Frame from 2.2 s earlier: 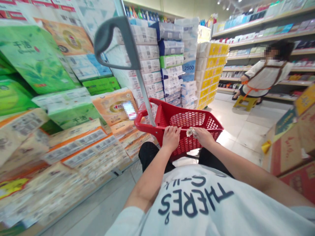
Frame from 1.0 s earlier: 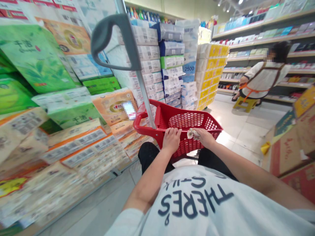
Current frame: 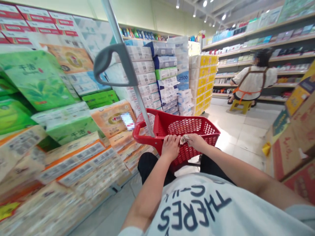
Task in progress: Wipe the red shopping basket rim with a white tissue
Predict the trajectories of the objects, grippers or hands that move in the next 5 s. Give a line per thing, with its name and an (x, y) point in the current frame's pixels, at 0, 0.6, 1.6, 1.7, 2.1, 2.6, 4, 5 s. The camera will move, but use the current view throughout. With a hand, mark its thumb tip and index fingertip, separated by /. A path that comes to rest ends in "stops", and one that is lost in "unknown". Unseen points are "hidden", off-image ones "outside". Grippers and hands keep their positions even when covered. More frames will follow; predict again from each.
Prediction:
crumpled white tissue: (184, 139) (189, 134) (183, 136) (182, 136) (195, 140) (189, 144) (180, 144) (184, 143)
left hand: (179, 146)/(180, 136) (179, 141)/(180, 131) (175, 134)/(175, 129) (174, 132)/(173, 128) (171, 131)/(170, 126) (166, 132)/(166, 127) (179, 139)/(175, 133) (179, 147)/(182, 142)
right hand: (188, 139)/(184, 141) (189, 133)/(189, 136) (188, 138)/(188, 138) (188, 138)/(186, 136) (199, 144)/(198, 140) (195, 149)/(194, 146) (179, 151)/(174, 139) (186, 151)/(183, 137)

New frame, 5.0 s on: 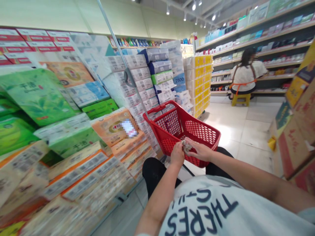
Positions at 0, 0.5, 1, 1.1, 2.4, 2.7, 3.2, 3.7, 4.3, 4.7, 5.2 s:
crumpled white tissue: (186, 146) (184, 145) (182, 142) (182, 142) (182, 142) (182, 143) (183, 144) (183, 145) (184, 149) (182, 145) (180, 136)
left hand: (181, 150)/(184, 144) (182, 149)/(186, 139) (186, 151)/(182, 138) (188, 152)/(183, 139) (190, 151)/(184, 140) (191, 154)/(188, 141) (193, 157)/(189, 143) (191, 158)/(187, 143) (194, 160)/(192, 150) (192, 158)/(186, 145) (185, 149)/(180, 136)
right hand: (189, 154)/(184, 139) (193, 149)/(188, 143) (193, 149)/(188, 143) (193, 149)/(188, 143) (194, 149)/(185, 140) stops

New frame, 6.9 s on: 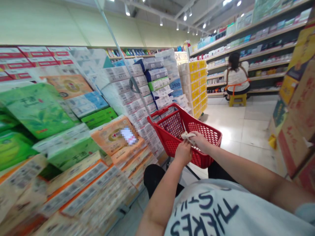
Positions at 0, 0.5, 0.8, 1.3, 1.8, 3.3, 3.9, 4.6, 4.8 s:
crumpled white tissue: (188, 136) (191, 147) (191, 148) (193, 147) (190, 149) (187, 149) (185, 155) (191, 154) (183, 155)
left hand: (191, 150)/(194, 143) (184, 151)/(184, 141) (184, 150)/(183, 141) (183, 152)/(185, 142) (183, 152)/(185, 142) (180, 152)/(182, 143) (178, 154)/(181, 145) (187, 153)/(187, 142) (180, 152)/(182, 142)
right hand: (189, 137)/(188, 134) (194, 152)/(188, 146) (196, 153)/(187, 147) (199, 155)/(189, 148) (196, 158)/(187, 149) (190, 156)/(184, 149) (188, 160)/(181, 156) (196, 158)/(189, 150) (188, 159)/(182, 150)

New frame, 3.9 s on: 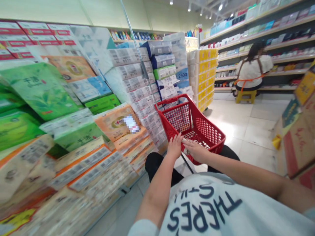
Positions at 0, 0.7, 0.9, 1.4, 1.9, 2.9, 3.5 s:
crumpled white tissue: (186, 147) (192, 147) (184, 147) (181, 153) (184, 148) (179, 159) (179, 157)
left hand: (180, 145)/(183, 136) (189, 145)/(190, 134) (182, 143)/(184, 134) (177, 145)/(181, 141) (178, 139)/(182, 133) (173, 138)/(170, 131) (174, 138)/(171, 131)
right hand: (189, 152)/(182, 147) (197, 151)/(190, 142) (189, 150)/(183, 142) (181, 155)/(178, 146) (183, 148)/(180, 139) (184, 158)/(172, 156) (185, 156)/(175, 154)

